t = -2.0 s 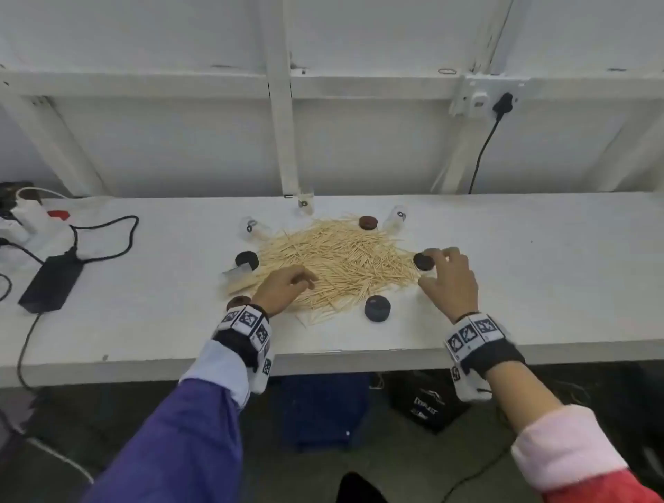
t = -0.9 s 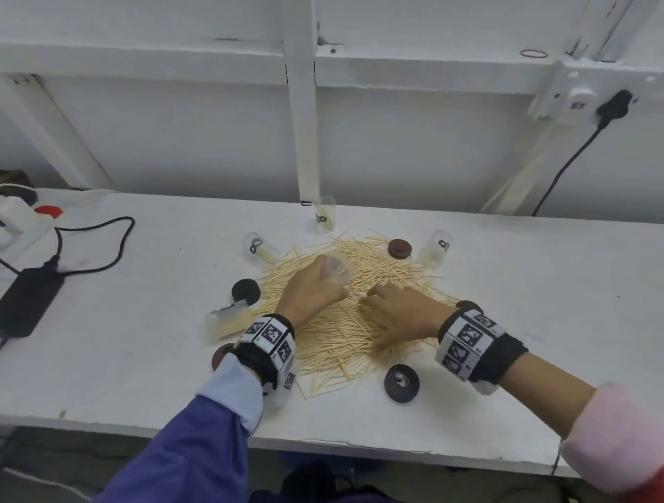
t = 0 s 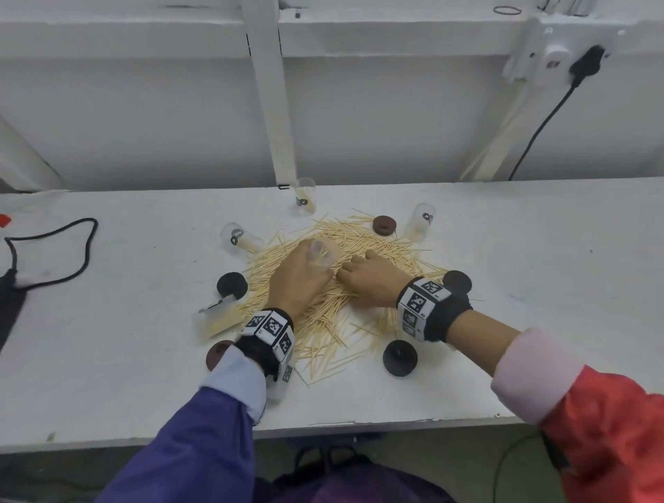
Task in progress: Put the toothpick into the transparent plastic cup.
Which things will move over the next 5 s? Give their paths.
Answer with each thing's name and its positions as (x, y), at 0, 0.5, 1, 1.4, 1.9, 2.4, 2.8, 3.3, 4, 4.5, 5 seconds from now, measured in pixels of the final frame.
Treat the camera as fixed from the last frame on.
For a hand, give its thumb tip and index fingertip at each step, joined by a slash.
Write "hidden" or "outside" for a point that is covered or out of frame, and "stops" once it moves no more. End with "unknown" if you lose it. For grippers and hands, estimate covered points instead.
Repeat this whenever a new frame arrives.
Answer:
transparent plastic cup: (321, 255) (323, 253) (325, 252) (325, 250) (290, 231) (302, 235) (314, 242) (308, 250) (314, 248) (324, 249) (325, 246)
bunch of wooden toothpicks: hidden hidden hidden hidden (359, 248) (349, 223) (344, 227) (339, 230) (345, 239) (340, 245) (340, 241)
left hand: (331, 267)/(320, 248) (327, 263)/(323, 246) (337, 263)/(320, 240) (337, 263)/(318, 239) (310, 238)/(285, 220) (325, 250)/(305, 236) (328, 263)/(317, 239) (300, 263)/(308, 236) (319, 269)/(321, 237) (327, 265)/(328, 242) (331, 263)/(327, 239)
right hand: (350, 295)/(345, 279) (357, 278)/(356, 282) (356, 272)/(363, 263) (357, 269)/(368, 265) (358, 252)/(364, 259) (352, 236)/(360, 243) (350, 238)/(358, 243) (354, 239)/(361, 245) (357, 250)/(366, 255) (347, 246)/(358, 248) (352, 248)/(346, 237)

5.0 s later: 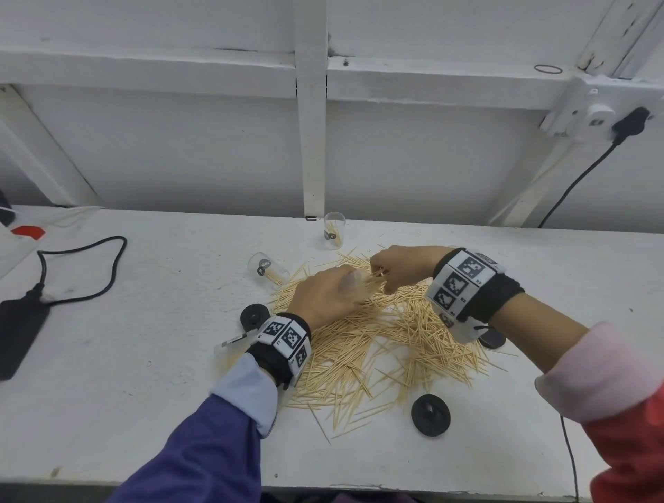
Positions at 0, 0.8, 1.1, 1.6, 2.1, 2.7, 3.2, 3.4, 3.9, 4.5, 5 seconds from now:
transparent plastic cup: (355, 285) (347, 277) (351, 275) (350, 271) (349, 277) (346, 275) (344, 272) (342, 273) (346, 275) (343, 283) (357, 296)
bunch of wooden toothpicks: (370, 281) (358, 274) (360, 269) (360, 270) (358, 273) hidden hidden hidden hidden hidden hidden
left hand: (361, 304)/(356, 277) (362, 298)/(350, 271) (363, 295)/(353, 267) (361, 293)/(351, 264) (361, 298)/(354, 266) (354, 300)/(349, 251) (349, 294)/(346, 247) (349, 291)/(344, 256) (354, 295)/(345, 260) (355, 303)/(340, 272) (369, 313)/(358, 286)
right hand: (384, 290)/(376, 277) (383, 270)/(375, 255) (369, 261)/(364, 251) (368, 262)/(366, 259) (366, 271)/(364, 266) (350, 283)/(348, 263) (357, 286)/(356, 258) (359, 270)/(355, 253) (369, 284)/(369, 280) (398, 297)/(398, 279) (418, 349)/(427, 298)

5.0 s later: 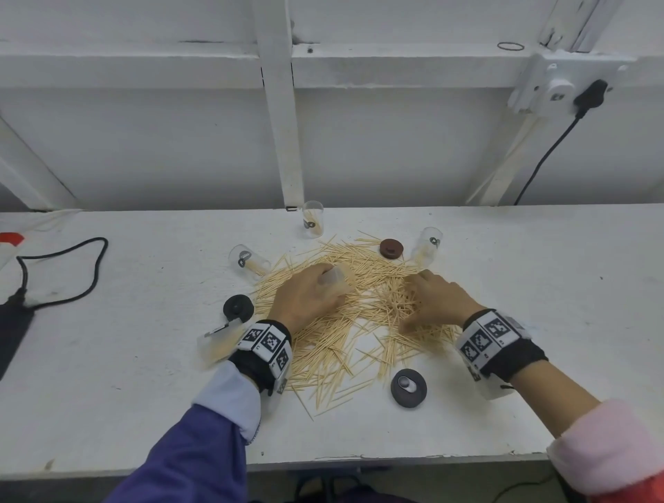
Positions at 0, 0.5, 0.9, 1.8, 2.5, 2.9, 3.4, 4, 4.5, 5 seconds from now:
transparent plastic cup: (335, 280) (333, 280) (332, 280) (334, 282) (333, 283) (330, 283) (327, 281) stops
left hand: (346, 296)/(336, 271) (347, 297)/(335, 274) (342, 299)/(329, 270) (343, 301)/(333, 276) (342, 301)/(332, 275) (340, 304)/(330, 276) (333, 301)/(325, 274) (331, 295)/(320, 272) (331, 299)/(317, 273) (331, 303)/(319, 274)
right hand: (397, 328)/(405, 279) (379, 318)/(376, 269) (371, 314)/(396, 283) (369, 319)/(387, 284) (376, 296)/(383, 298) (380, 292)/(383, 296) (373, 288)/(375, 288) (378, 285)/(376, 280) (384, 288)/(382, 290) (370, 286)/(381, 285)

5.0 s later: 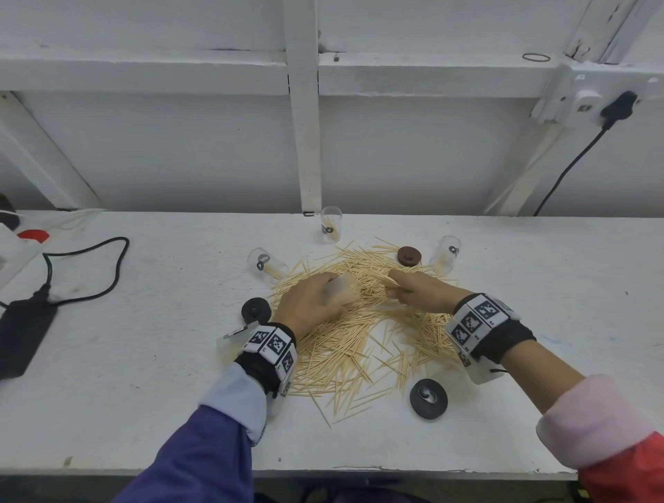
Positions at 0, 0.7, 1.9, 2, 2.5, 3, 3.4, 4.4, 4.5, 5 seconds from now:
transparent plastic cup: (341, 289) (347, 292) (350, 276) (351, 277) (350, 281) (353, 282) (358, 281) (349, 290) stops
bunch of wooden toothpicks: (386, 281) (395, 254) (379, 249) (377, 255) (367, 273) (368, 276) (369, 277) hidden hidden hidden
left hand: (350, 309)/(338, 280) (357, 312)/(346, 284) (369, 288)/(350, 274) (368, 290)/(350, 272) (365, 298)/(350, 273) (368, 298)/(354, 269) (370, 296)/(361, 264) (349, 310)/(346, 265) (350, 308)/(348, 267) (351, 305)/(349, 275)
right hand: (389, 293)/(400, 293) (383, 260)/(394, 269) (363, 248)/(349, 247) (362, 256)/(350, 251) (374, 256)/(362, 265) (383, 250)/(360, 245) (373, 256)/(362, 243) (359, 304)/(359, 273) (358, 305)/(358, 274) (364, 293)/(357, 279)

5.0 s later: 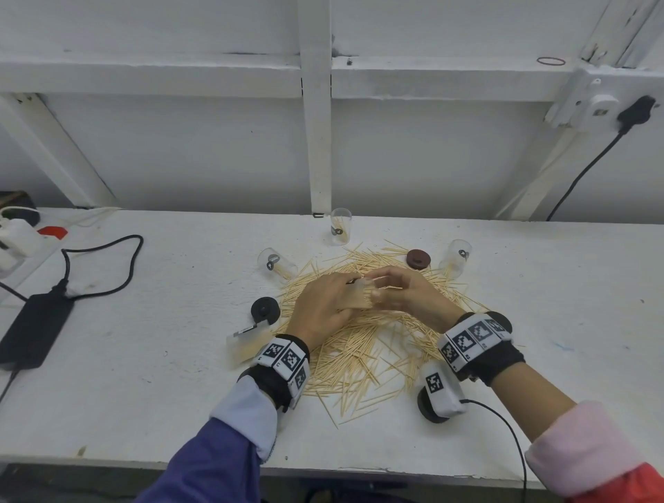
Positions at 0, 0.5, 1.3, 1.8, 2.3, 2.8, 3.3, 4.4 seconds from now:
transparent plastic cup: (357, 292) (343, 286) (347, 286) (349, 288) (349, 289) (346, 288) (344, 285) (349, 287)
bunch of wooden toothpicks: hidden hidden hidden hidden hidden hidden (386, 286) (397, 252)
left hand: (359, 306)/(358, 276) (343, 299)/(339, 271) (344, 300)/(340, 270) (351, 300)/(341, 272) (346, 303)/(342, 274) (344, 302)/(339, 274) (347, 296)/(334, 269) (352, 302)/(340, 274)
right hand: (373, 294)/(366, 281) (375, 314)/(365, 299) (376, 326)/(371, 297) (376, 316)/(380, 304) (384, 303)/(382, 301) (389, 299)/(388, 296) (389, 296)/(398, 297) (386, 255)/(386, 267)

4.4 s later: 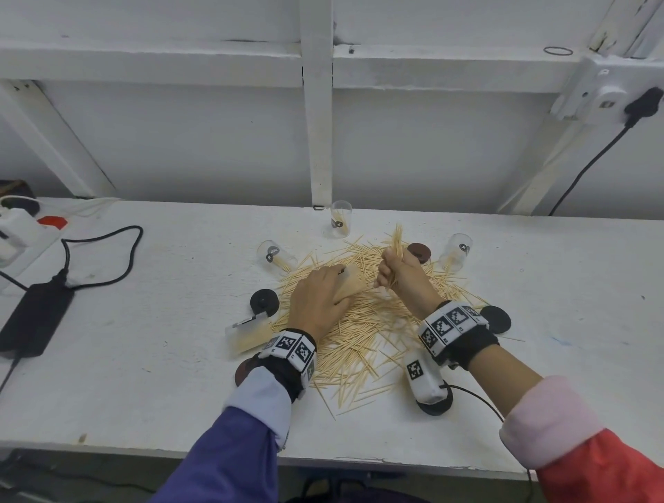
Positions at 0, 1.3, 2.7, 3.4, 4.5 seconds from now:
bunch of wooden toothpicks: (397, 245) (378, 256) (356, 272) stops
left hand: (351, 295)/(340, 266) (362, 295)/(349, 267) stops
right hand: (386, 248)/(386, 260) (382, 240)/(352, 248) (361, 257)/(349, 247) (376, 246)/(363, 247) (364, 263)/(355, 254)

